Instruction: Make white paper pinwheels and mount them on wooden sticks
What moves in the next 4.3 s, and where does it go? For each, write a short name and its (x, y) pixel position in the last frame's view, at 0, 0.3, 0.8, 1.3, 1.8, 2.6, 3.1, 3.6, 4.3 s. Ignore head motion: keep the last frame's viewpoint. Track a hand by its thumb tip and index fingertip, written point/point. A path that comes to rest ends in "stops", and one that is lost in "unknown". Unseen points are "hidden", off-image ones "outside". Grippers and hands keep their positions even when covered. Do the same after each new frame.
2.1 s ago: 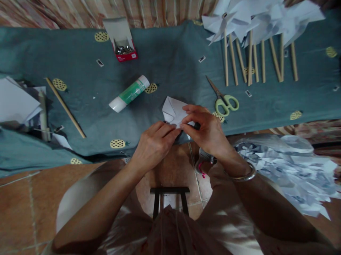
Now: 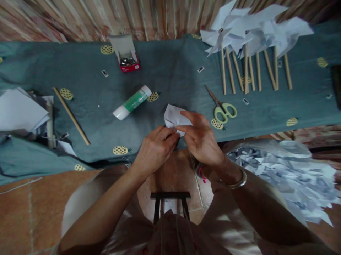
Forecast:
right hand: (185, 132)/(175, 130) (196, 125)/(183, 115) (195, 128)/(183, 122) (199, 130)/(185, 123) (190, 136)/(188, 137) (187, 133)/(184, 128) (186, 134)/(182, 133) (187, 134)/(182, 133) (188, 137)/(177, 132)

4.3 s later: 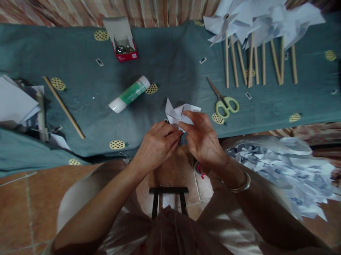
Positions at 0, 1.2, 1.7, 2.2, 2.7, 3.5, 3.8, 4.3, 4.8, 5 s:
right hand: (188, 132)/(176, 126) (200, 124)/(188, 120) (198, 131)/(187, 125) (188, 130)/(185, 131) (187, 128)/(184, 130) (190, 131)/(186, 129) (188, 131)/(184, 129) (189, 132)/(181, 128) (191, 134)/(177, 128) (191, 135)/(177, 128)

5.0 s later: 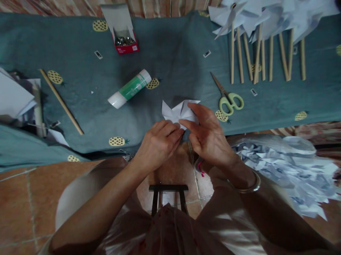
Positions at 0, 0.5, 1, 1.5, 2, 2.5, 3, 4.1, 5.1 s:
white paper pinwheel: (179, 117) (179, 117) (180, 116) (181, 115) (185, 102) (191, 98) (188, 95) (178, 96) (168, 94)
left hand: (181, 137)/(183, 133) (181, 137)/(183, 133) (179, 137)/(183, 130) (173, 120)/(167, 102) (174, 103)/(156, 80) (192, 102)/(189, 102) (192, 97)/(189, 101) (185, 98)/(178, 98) (171, 97)/(167, 99)
right hand: (193, 132)/(178, 125) (192, 130)/(178, 124) (193, 120)/(191, 104) (195, 114)/(193, 98) (203, 100)/(206, 83) (204, 100)/(207, 80) (200, 88)/(203, 77) (181, 95)/(186, 81) (197, 80)/(197, 74)

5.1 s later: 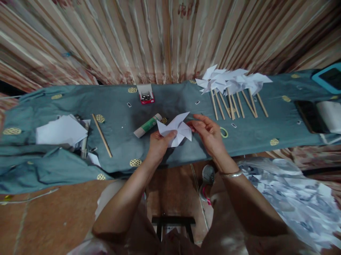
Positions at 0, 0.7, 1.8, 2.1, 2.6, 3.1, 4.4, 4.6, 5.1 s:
white paper pinwheel: (176, 130) (170, 134) (169, 138) stops
left hand: (178, 132)/(175, 132) (173, 135)/(171, 136) (172, 138)/(171, 138) stops
right hand: (193, 123)/(193, 118) (161, 107)/(163, 100) (144, 98)/(145, 99) (144, 97)/(144, 98) (144, 97)/(143, 94) (145, 96)/(144, 94) unknown

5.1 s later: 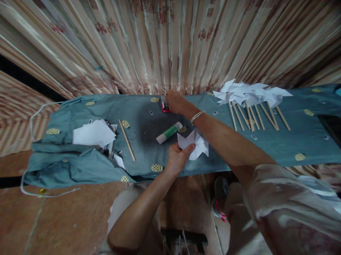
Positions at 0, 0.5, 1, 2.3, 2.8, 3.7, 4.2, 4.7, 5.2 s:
white paper pinwheel: (194, 144) (193, 142) (190, 138) (195, 143) (203, 148) (203, 148) (202, 148) (201, 148) (201, 145)
metal thumbtack: hidden (179, 87) (211, 129) (215, 141) (206, 150) (205, 150) (205, 150) (205, 149) (203, 146)
left hand: (199, 144)/(194, 144) (196, 143)/(192, 143) (195, 139)/(189, 139) (198, 145)/(195, 145) (206, 150)/(203, 150) (206, 150)/(203, 150) (206, 149)/(203, 150) (208, 150)/(203, 150) (209, 147)/(202, 148)
right hand: (168, 103)/(168, 102) (180, 96)/(178, 100) (213, 142)/(207, 141) (216, 144)/(215, 145) (208, 152)/(207, 152) (207, 151)/(207, 151) (207, 151)/(207, 151) (207, 150)/(207, 151) (204, 147)/(204, 148)

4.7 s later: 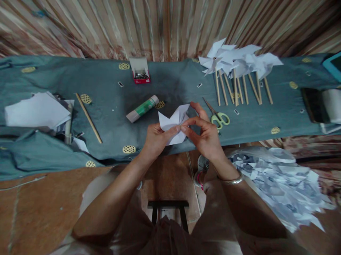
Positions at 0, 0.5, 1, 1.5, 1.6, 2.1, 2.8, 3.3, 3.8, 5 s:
white paper pinwheel: (176, 125) (176, 122) (175, 121) (177, 120) (178, 120) (179, 123) (182, 121) (183, 119) (186, 126) (170, 149)
wooden stick: (88, 118) (88, 118) (88, 118) (88, 118) (88, 118) (88, 118) (88, 118) (85, 118) (117, 118) (166, 160)
metal thumbtack: (180, 127) (179, 124) (179, 122) (179, 120) (180, 121) (180, 123) (183, 120) (184, 119) (187, 126) hidden
left hand: (182, 128)/(178, 128) (183, 124)/(177, 126) (182, 121)/(178, 123) (181, 120)/(177, 122) (182, 121)/(177, 123) (181, 124)/(178, 124) (156, 111)/(162, 115) (96, 119)/(92, 104) (119, 122)/(119, 116) (168, 157)/(169, 159)
right hand: (182, 128)/(182, 129) (179, 125)/(180, 126) (181, 123)/(182, 124) (186, 117)/(186, 111) (184, 119)/(185, 111) (181, 124)/(183, 113) (183, 120)/(188, 114) (185, 119)/(188, 113) (189, 128)/(192, 121) (177, 150)/(173, 148)

